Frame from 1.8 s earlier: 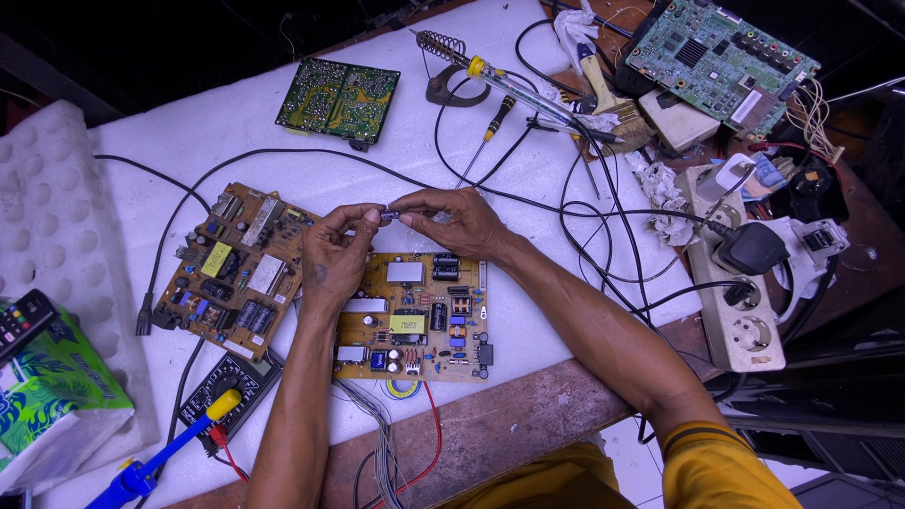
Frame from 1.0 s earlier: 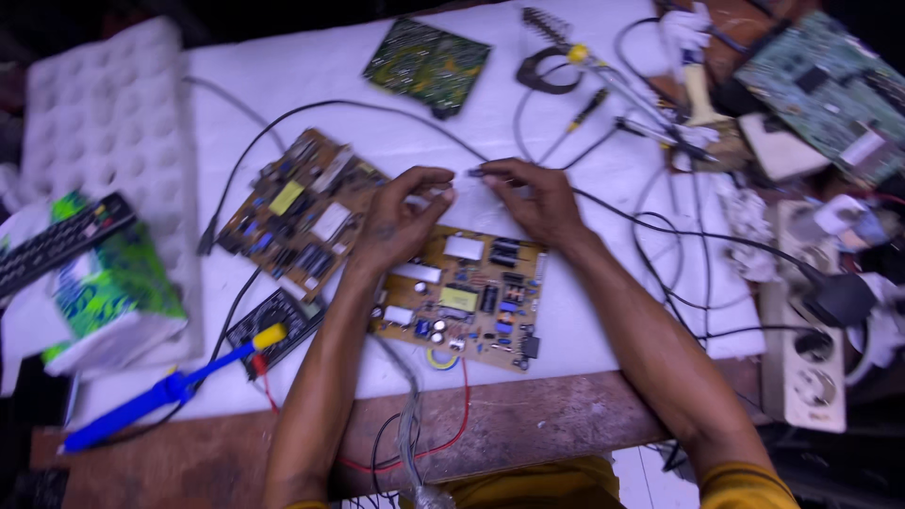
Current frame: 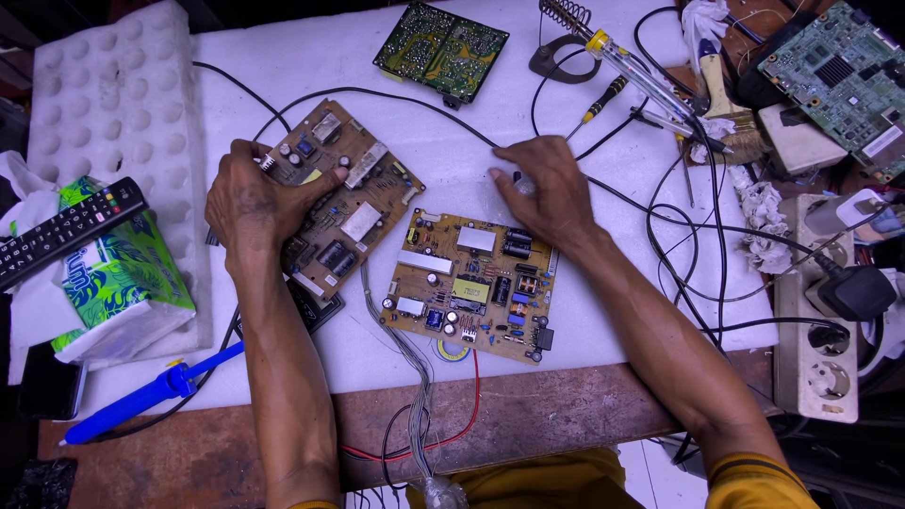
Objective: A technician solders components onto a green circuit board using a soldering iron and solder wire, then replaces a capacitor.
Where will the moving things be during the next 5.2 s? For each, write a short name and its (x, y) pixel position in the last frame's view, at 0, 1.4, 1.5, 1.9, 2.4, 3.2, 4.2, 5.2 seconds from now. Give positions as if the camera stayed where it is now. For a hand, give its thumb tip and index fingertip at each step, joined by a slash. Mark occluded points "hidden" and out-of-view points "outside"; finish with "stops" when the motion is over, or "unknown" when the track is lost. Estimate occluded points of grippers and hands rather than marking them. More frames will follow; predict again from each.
large brown power supply board: (325, 198) (436, 166) (436, 168) (436, 167) (436, 165) (406, 156) (414, 167) (403, 136)
left hand: (346, 173)/(265, 159) (363, 136)/(370, 170) (362, 136)/(369, 172) (358, 138)/(363, 174) (352, 136)/(357, 166) (309, 135)/(336, 119) (333, 135)/(363, 166) (336, 136)/(332, 109)
right hand: (498, 176)/(494, 156) (505, 170)/(489, 125) (505, 172)/(485, 128) (504, 177)/(489, 127) (511, 178)/(494, 113) (450, 270)/(489, 184) (455, 240)/(488, 145) (463, 212)/(488, 131)

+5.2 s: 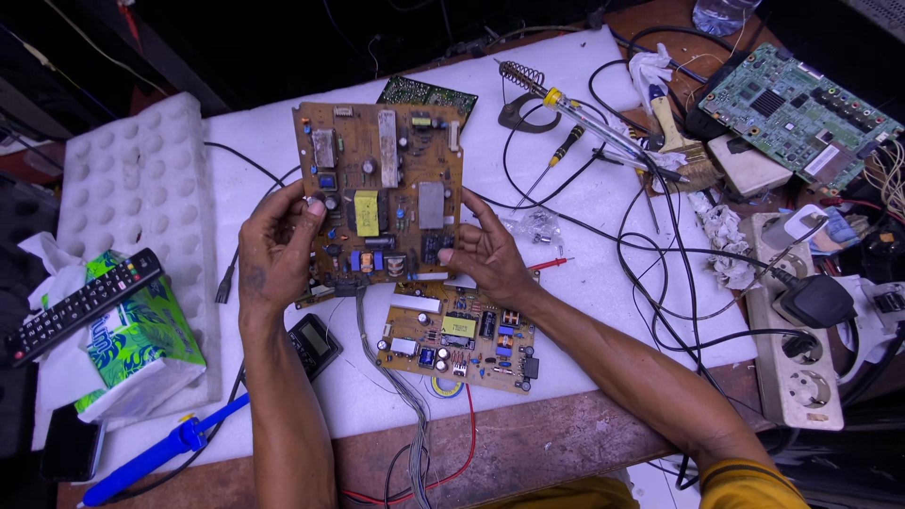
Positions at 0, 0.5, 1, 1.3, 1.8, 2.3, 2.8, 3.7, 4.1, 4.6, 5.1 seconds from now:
large brown power supply board: (382, 195) (380, 221) (396, 231) (416, 220) (383, 226) (386, 228) (394, 230) (377, 249) (388, 271) (387, 264) (384, 282)
left hand: (322, 201)/(318, 178) (335, 205)/(327, 196) (378, 239)/(354, 211) (370, 247)/(358, 198) (310, 228)/(318, 180) (343, 230)/(350, 187) (358, 237)/(359, 194) (324, 213)/(321, 188) (346, 218)/(351, 206) (381, 224)/(342, 197) (378, 220)/(339, 221)
right hand: (440, 256)/(457, 184) (440, 253)/(439, 201) (459, 249)/(447, 201) (441, 255)/(454, 196) (434, 272)/(424, 260) (459, 223)/(438, 222) (465, 218)/(443, 213) (460, 222)/(439, 219) (460, 227)/(439, 220) (462, 241)/(435, 228) (458, 227)/(435, 238)

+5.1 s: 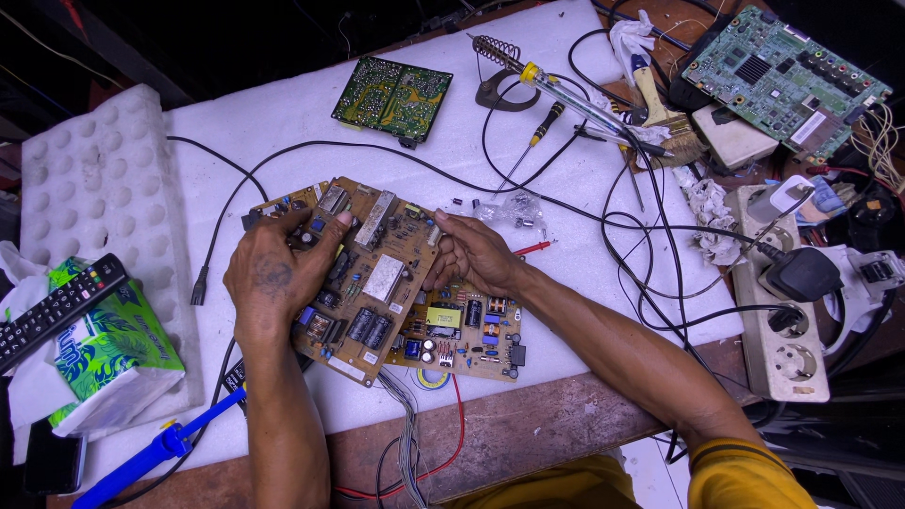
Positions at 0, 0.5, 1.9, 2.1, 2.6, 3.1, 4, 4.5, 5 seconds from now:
large brown power supply board: (361, 277) (369, 279) (381, 291) (384, 293) (379, 272) (374, 248) (377, 235) (388, 177) (343, 182)
left hand: (349, 214)/(310, 216) (363, 232)/(305, 223) (364, 248)/(304, 237) (369, 253)/(305, 236) (371, 238)/(308, 214) (367, 230)/(317, 181) (360, 229)/(293, 173) (327, 205)/(331, 219) (294, 178)/(299, 194)
right hand: (436, 216)/(414, 228) (435, 208)/(420, 194) (415, 230)/(416, 215) (417, 231)/(419, 216) (431, 220)/(427, 203) (434, 233)/(433, 200) (452, 209)/(449, 184) (490, 188)/(495, 163) (474, 194)/(493, 156)

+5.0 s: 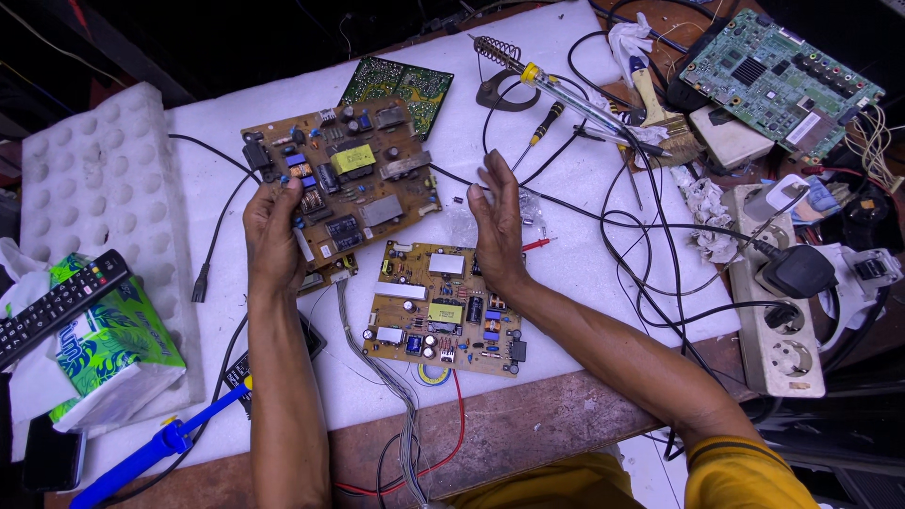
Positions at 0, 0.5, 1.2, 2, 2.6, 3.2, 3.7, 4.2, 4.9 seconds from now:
large brown power supply board: (344, 178) (329, 183) (297, 188) (298, 191) (297, 186) (300, 179) (370, 195) (407, 197) (413, 181)
left hand: (296, 174)/(301, 190) (278, 181)/(287, 191) (247, 181)/(241, 197) (191, 215)/(195, 204) (165, 228)/(173, 190) (338, 217)/(298, 191) (353, 217)/(339, 202) (394, 234)/(406, 206) (405, 231)/(422, 225)
right hand: (473, 191)/(493, 153) (468, 192)/(472, 164) (437, 220)/(435, 190) (415, 211)/(412, 169) (455, 263)/(455, 232) (460, 262)/(457, 242) (485, 228)/(481, 196) (474, 239)/(495, 189) (474, 242)/(507, 172)

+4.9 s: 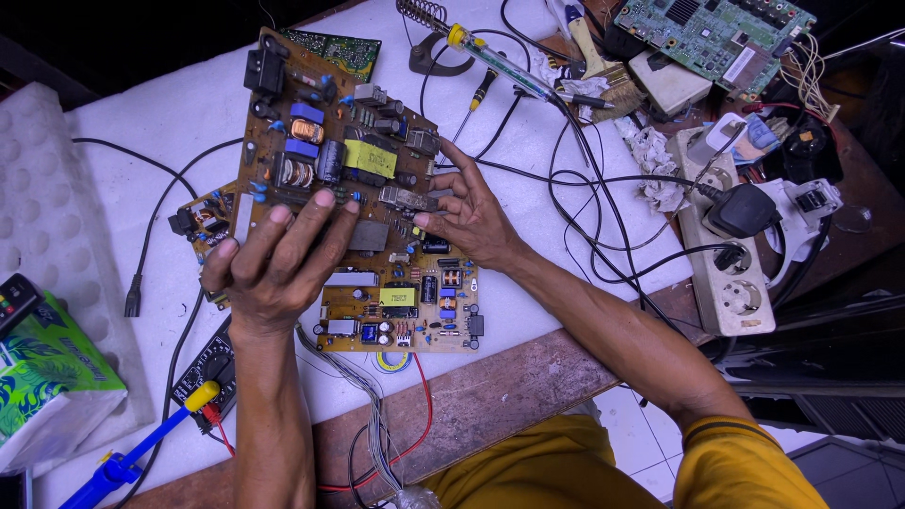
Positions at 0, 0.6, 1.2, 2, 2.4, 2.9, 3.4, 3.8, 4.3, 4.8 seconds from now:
large brown power supply board: (339, 163) (342, 171) (345, 179) (372, 129) (371, 157) (371, 169) (365, 170) (367, 168) (368, 170) (371, 150)
left hand: (333, 218)/(351, 209) (327, 221)/(321, 209) (317, 213)/(291, 204) (335, 207)/(321, 169) (334, 203)/(322, 185) (338, 198)/(323, 190) (352, 196)/(327, 190) (361, 197)/(334, 191) (362, 195)/(336, 191) (361, 196)/(329, 182)
right hand: (417, 221)/(444, 142) (410, 231)/(447, 150) (419, 233)/(442, 171) (425, 204)/(453, 160) (431, 186)/(447, 174) (434, 175)/(445, 177) (449, 167)/(451, 176) (451, 167)/(449, 173) (452, 168)/(446, 175) (448, 182)/(455, 153)

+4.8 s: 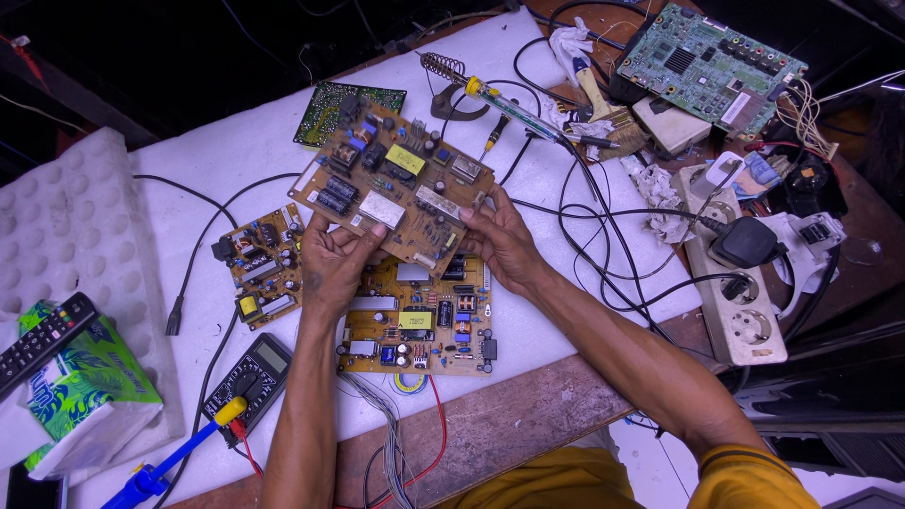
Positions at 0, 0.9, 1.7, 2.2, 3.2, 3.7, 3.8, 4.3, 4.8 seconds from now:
large brown power supply board: (393, 184) (382, 167) (242, 214) (244, 218) (233, 216) (226, 217) (216, 222) (167, 234) (174, 232)
yellow-brown square power supply board: (416, 315) (416, 315) (411, 311) (401, 294) (433, 277) (433, 277) (433, 277) (430, 276) (438, 276)
left hand: (384, 223)/(355, 212) (369, 241)/(341, 203) (210, 247)/(221, 248) (208, 246)/(221, 236) (199, 253)/(216, 229) (194, 260)/(209, 229) (190, 264)/(200, 231) (177, 266)/(195, 240) (161, 265)/(181, 233)
right hand: (462, 212)/(468, 187) (449, 232)/(465, 183) (427, 292)/(430, 248) (426, 284)/(422, 238) (453, 256)/(454, 219) (449, 261)/(447, 217) (447, 261)/(445, 219) (439, 258)/(438, 217) (323, 305)/(311, 268)

